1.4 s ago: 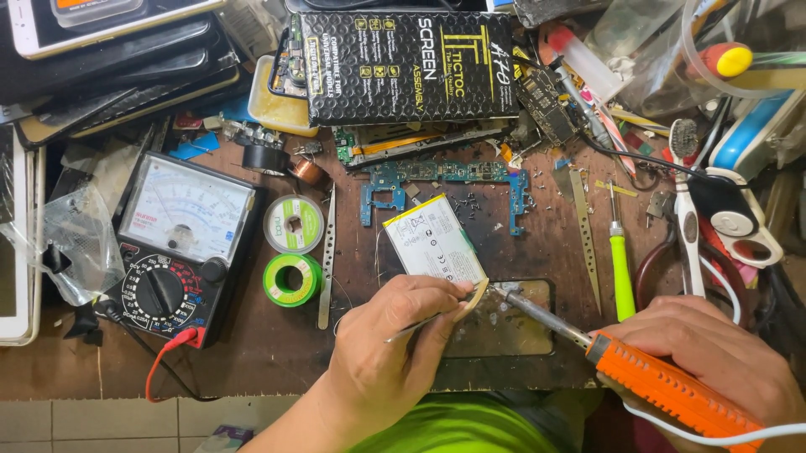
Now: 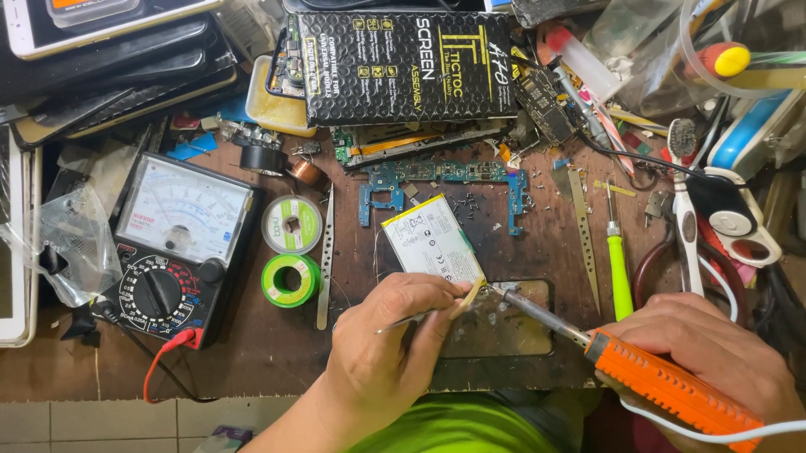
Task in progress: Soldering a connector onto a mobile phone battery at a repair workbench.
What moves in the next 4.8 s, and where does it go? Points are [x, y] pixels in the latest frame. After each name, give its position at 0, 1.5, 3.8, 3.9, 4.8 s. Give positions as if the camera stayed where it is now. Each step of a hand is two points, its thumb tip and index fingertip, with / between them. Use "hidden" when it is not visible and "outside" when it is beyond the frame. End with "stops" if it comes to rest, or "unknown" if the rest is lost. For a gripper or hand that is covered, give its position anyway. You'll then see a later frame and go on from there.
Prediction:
orange-handled soldering iron: [626, 365] [626, 363] hidden hidden [658, 369]
metal tweezers: [421, 316] [422, 316] [409, 294] [407, 297] [420, 320]
left hand: [451, 308]/[444, 303] [452, 308]/[446, 304] [442, 297]/[427, 291] [442, 300]/[425, 292] [456, 310]/[446, 304]

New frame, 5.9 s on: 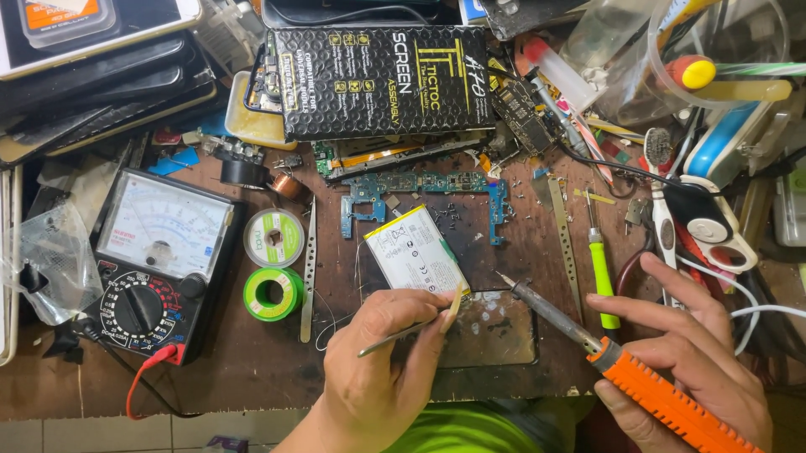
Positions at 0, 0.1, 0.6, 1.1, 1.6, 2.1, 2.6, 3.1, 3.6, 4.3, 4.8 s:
orange-handled soldering iron: [628, 372] [629, 374] [632, 374] [631, 375] [630, 372] [629, 372] [629, 371] [621, 384] [605, 391] [590, 393] [583, 394]
metal tweezers: [403, 333] [401, 334] [405, 318] [404, 299] [407, 297] [407, 299] [409, 300] [404, 313] [409, 324] stops
left hand: [441, 322]/[429, 315] [440, 322]/[428, 315] [415, 316]/[419, 301] [421, 299]/[413, 293] [422, 296]/[415, 288] [424, 297]/[416, 288] [426, 301]/[417, 290] [430, 315]/[418, 297] [440, 323]/[421, 309] stops
right hand: [603, 368]/[608, 373] [602, 367]/[607, 372] [606, 375]/[617, 376] [606, 377]/[616, 378] [605, 376]/[616, 375] [604, 374]/[615, 374] [603, 373]/[615, 374] [603, 389]/[609, 383] [587, 403]/[588, 390] [574, 411]/[575, 387] [568, 406]/[568, 396]

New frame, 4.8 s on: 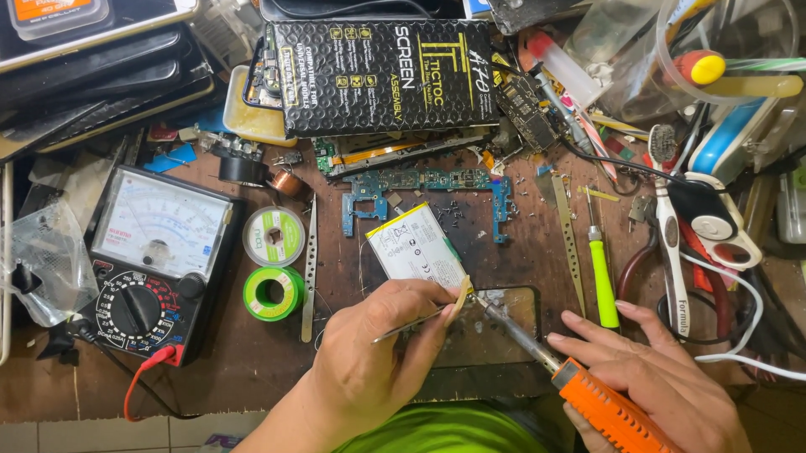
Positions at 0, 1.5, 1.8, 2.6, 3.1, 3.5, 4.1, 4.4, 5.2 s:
right hand: [574, 406]/[573, 396] [570, 391]/[560, 405] [575, 397]/[564, 406] [576, 393]/[557, 402] [579, 399]/[559, 401] [573, 400]/[557, 393] [585, 401]/[562, 395] [589, 404]/[562, 392] [574, 400]/[560, 400]

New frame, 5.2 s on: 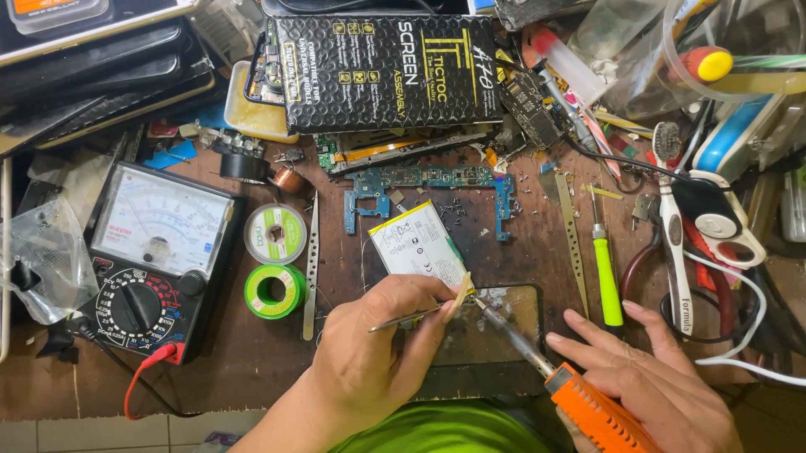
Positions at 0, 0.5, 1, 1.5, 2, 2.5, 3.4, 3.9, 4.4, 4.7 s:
right hand: [577, 400]/[563, 399] [586, 400]/[563, 401] [588, 395]/[563, 404] [577, 396]/[561, 402] [577, 401]/[562, 398] [589, 400]/[563, 388] [586, 403]/[559, 394] [587, 407]/[557, 379] [590, 400]/[553, 382] [584, 401]/[557, 395]

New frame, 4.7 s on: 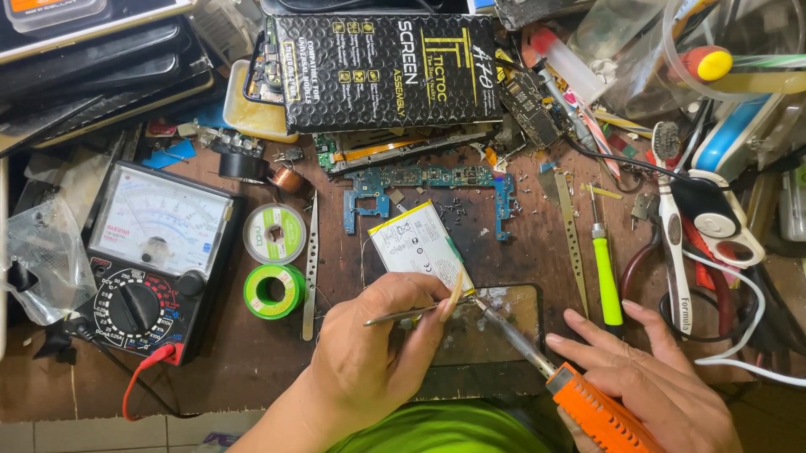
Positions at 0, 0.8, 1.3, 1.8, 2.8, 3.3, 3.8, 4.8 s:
metal tweezers: [412, 312] [411, 312] [411, 312] [412, 307] [419, 298] stops
left hand: [437, 314]/[422, 300] [439, 314]/[422, 297] [438, 314]/[421, 295] [438, 310]/[422, 291] [441, 308]/[430, 283] stops
right hand: [584, 400]/[557, 395] [588, 402]/[560, 389] [581, 401]/[564, 389] [580, 400]/[576, 399] [582, 413]/[590, 419] [575, 413]/[586, 420] [572, 412]/[577, 418] [572, 403]/[559, 406]

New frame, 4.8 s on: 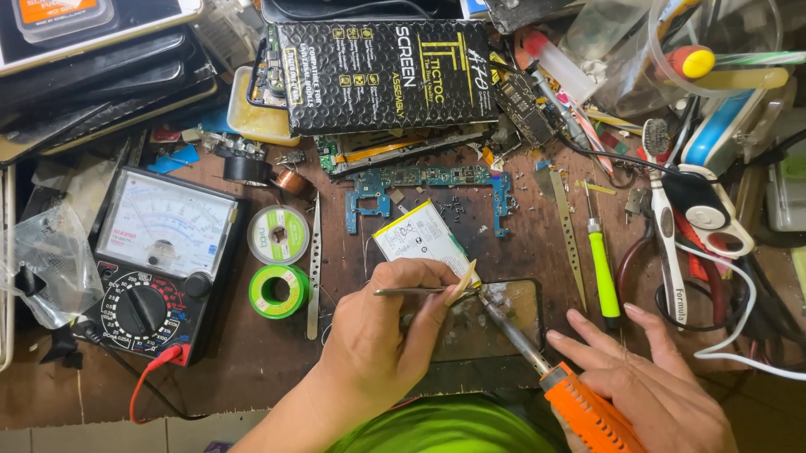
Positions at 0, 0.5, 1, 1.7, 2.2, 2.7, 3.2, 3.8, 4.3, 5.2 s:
orange-handled soldering iron: [574, 399] [575, 399] [577, 397] [595, 393] [589, 392] [585, 391] [583, 391] [584, 392] [606, 389] [609, 387]
metal tweezers: [421, 292] [421, 292] [421, 292] [421, 292] [421, 294] [421, 294] [422, 294] [422, 294] [421, 294] [405, 306]
left hand: [444, 299]/[428, 282] [443, 299]/[429, 281] [444, 298]/[431, 278] [444, 298]/[430, 277] [444, 298]/[429, 276] [445, 298]/[429, 277] [445, 299]/[430, 277] [445, 298]/[430, 276] [444, 299]/[431, 277] [439, 307]/[416, 294]
right hand: [572, 391]/[559, 395] [570, 393]/[560, 395] [568, 391]/[563, 398] [586, 402]/[589, 401] [590, 399]/[577, 396] [580, 401]/[573, 395] [588, 403]/[571, 395] [584, 405]/[570, 396] [603, 387]/[590, 390] [579, 378]/[580, 362]

